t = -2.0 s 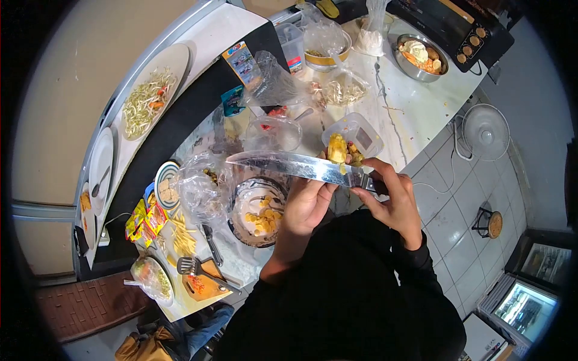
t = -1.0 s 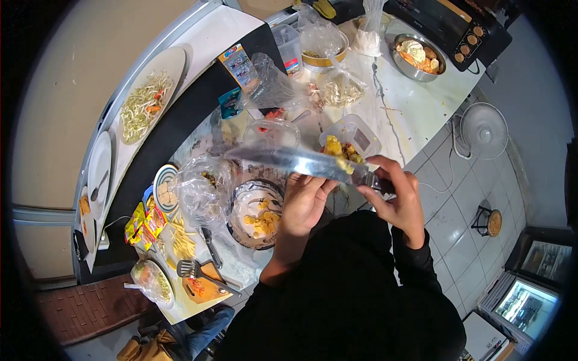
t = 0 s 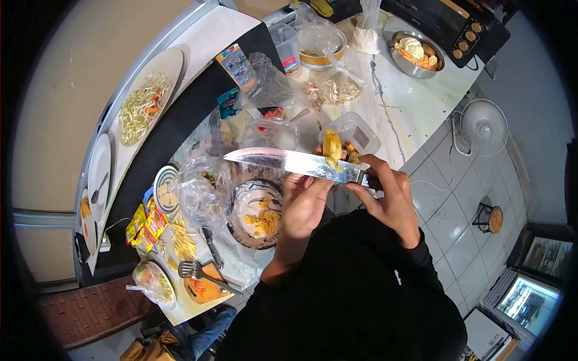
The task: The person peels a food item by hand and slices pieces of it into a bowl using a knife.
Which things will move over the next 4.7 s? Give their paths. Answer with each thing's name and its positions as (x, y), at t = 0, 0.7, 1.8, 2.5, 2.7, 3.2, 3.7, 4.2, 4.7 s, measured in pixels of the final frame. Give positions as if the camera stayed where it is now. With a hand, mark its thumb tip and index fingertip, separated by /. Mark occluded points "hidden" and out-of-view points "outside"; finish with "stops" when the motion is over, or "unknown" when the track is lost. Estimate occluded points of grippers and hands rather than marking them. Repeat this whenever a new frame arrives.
large kitchen knife: (305, 164) (306, 159) (305, 160) (306, 157) (308, 149) (344, 120) (363, 146) (373, 166) (406, 187)
left hand: (327, 175)/(325, 150) (326, 177)/(326, 159) (327, 170)/(327, 147) (326, 176)/(328, 156) (325, 171)/(331, 153) (315, 159)/(325, 147) (320, 152)/(327, 139) (325, 147)/(329, 137) (322, 144)/(329, 137)
right hand: (352, 185)/(364, 160) (355, 183)/(365, 157) (354, 183)/(365, 153) (353, 181)/(365, 152) (356, 176)/(367, 151) (373, 156)/(375, 147) (379, 153)/(376, 160) (391, 173)/(386, 179) (423, 202)/(416, 204)

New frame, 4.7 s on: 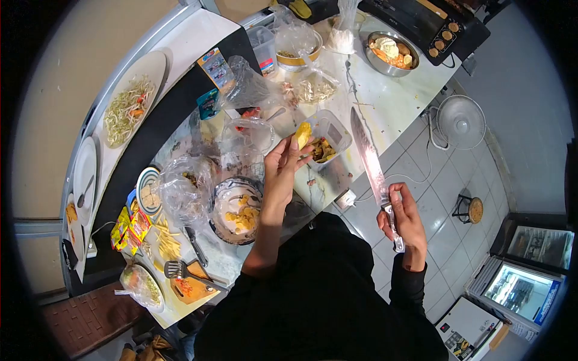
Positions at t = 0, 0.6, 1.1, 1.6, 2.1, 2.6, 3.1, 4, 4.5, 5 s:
large kitchen knife: (377, 179) (311, 153) (307, 158) (310, 156) (307, 151) (298, 140) (314, 127) (348, 165) (354, 153) (332, 148)
yellow potato piece: (303, 135) (319, 147) (318, 148) (327, 148) (322, 148) (317, 151) (310, 148) (310, 146) (307, 148) (304, 151)
left hand: (296, 141)/(303, 134) (306, 154)/(318, 149) (309, 163)/(316, 156) (313, 166)/(321, 161) (309, 163)/(316, 162) (308, 161)/(312, 152) (309, 157)/(305, 139) (310, 154)/(298, 134) (306, 157)/(292, 135) (304, 161)/(295, 145)
right hand: (393, 191)/(387, 194) (346, 189)/(355, 175) (340, 189)/(352, 171) (344, 185)/(357, 165) (341, 178)/(353, 157) (338, 166)/(346, 145) (346, 158)/(351, 146) (363, 176)/(365, 177) (369, 180)/(376, 175) (352, 184)/(361, 174)

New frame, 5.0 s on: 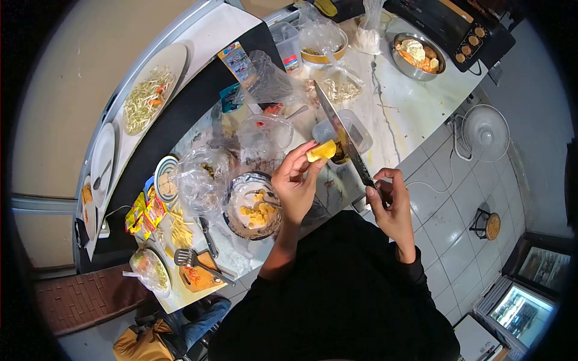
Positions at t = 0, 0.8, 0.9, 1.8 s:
large kitchen knife: (350, 149) (358, 151) (359, 150) (329, 170)
yellow potato piece: (322, 151) (323, 154) (325, 155) (337, 157)
left hand: (321, 161)/(313, 143) (318, 158)/(304, 131) (316, 158)/(309, 130) (331, 160)/(340, 140)

